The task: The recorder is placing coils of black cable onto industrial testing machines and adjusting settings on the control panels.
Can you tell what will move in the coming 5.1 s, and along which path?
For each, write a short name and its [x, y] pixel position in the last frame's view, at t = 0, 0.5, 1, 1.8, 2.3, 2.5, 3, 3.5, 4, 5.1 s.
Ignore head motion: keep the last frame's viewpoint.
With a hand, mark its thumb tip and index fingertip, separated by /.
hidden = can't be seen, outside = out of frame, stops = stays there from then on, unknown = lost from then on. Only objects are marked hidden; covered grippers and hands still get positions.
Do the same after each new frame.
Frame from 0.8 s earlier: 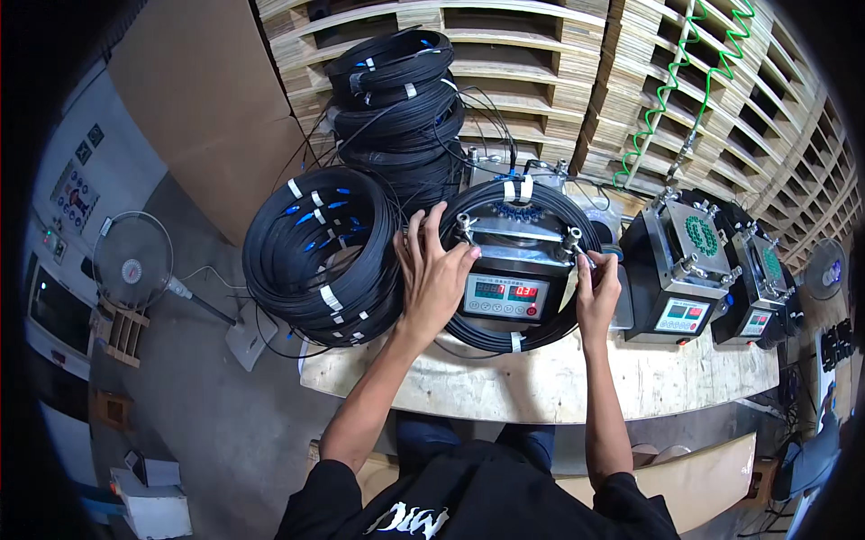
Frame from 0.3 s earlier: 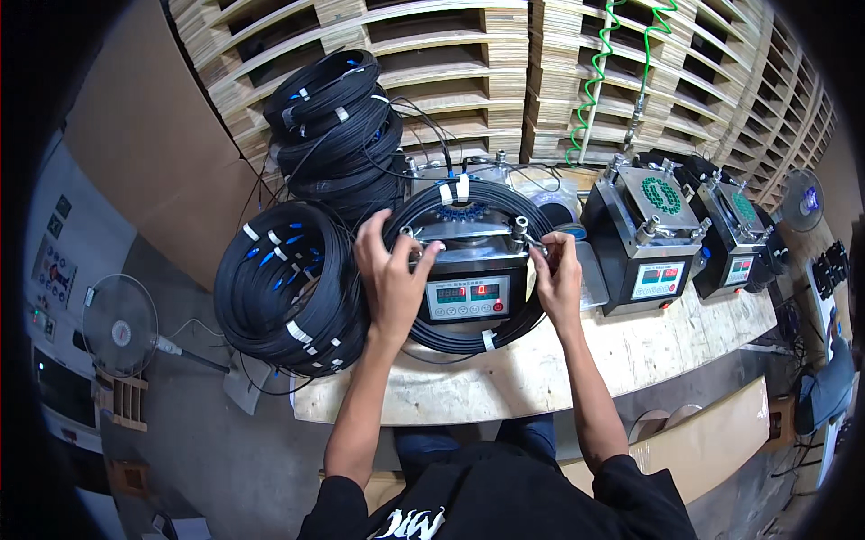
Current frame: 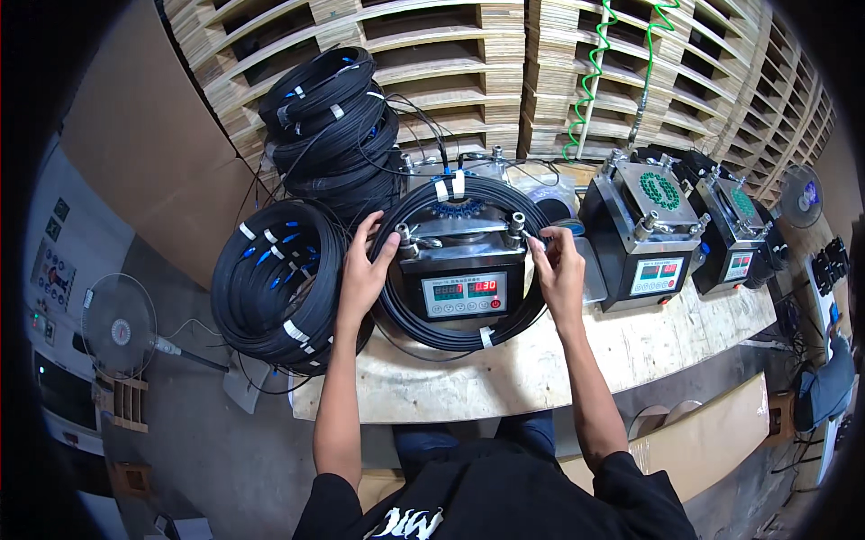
left hand: [399, 236]/[382, 218] [418, 248]/[392, 215] [425, 253]/[393, 215] [380, 224]/[369, 190] [432, 150]/[430, 129] [453, 172]/[446, 160] [447, 186]/[444, 173] [421, 143]/[410, 146] [297, 165]/[311, 172] [452, 187]/[454, 175]
right hand: [531, 259]/[543, 244] [537, 250]/[543, 250] [489, 244]/[498, 244] [466, 182]/[468, 174] [472, 167]/[479, 158] [474, 167]/[484, 161] [475, 177]/[480, 169] [472, 157]/[482, 155] [494, 135]/[495, 129] [474, 179]/[469, 173]

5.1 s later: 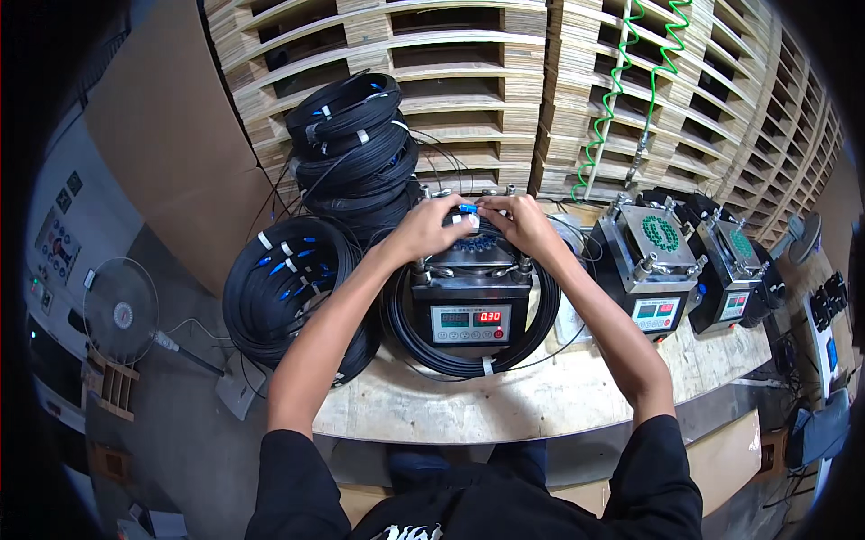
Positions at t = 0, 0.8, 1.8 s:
black cable coil with blue connectors: [470, 294] [463, 284] [452, 442]
left hand: [464, 220]/[466, 208] [470, 190]/[448, 162] [440, 385]/[443, 359]
right hand: [484, 214]/[480, 207] [487, 193]/[468, 154] [461, 378]/[455, 354]

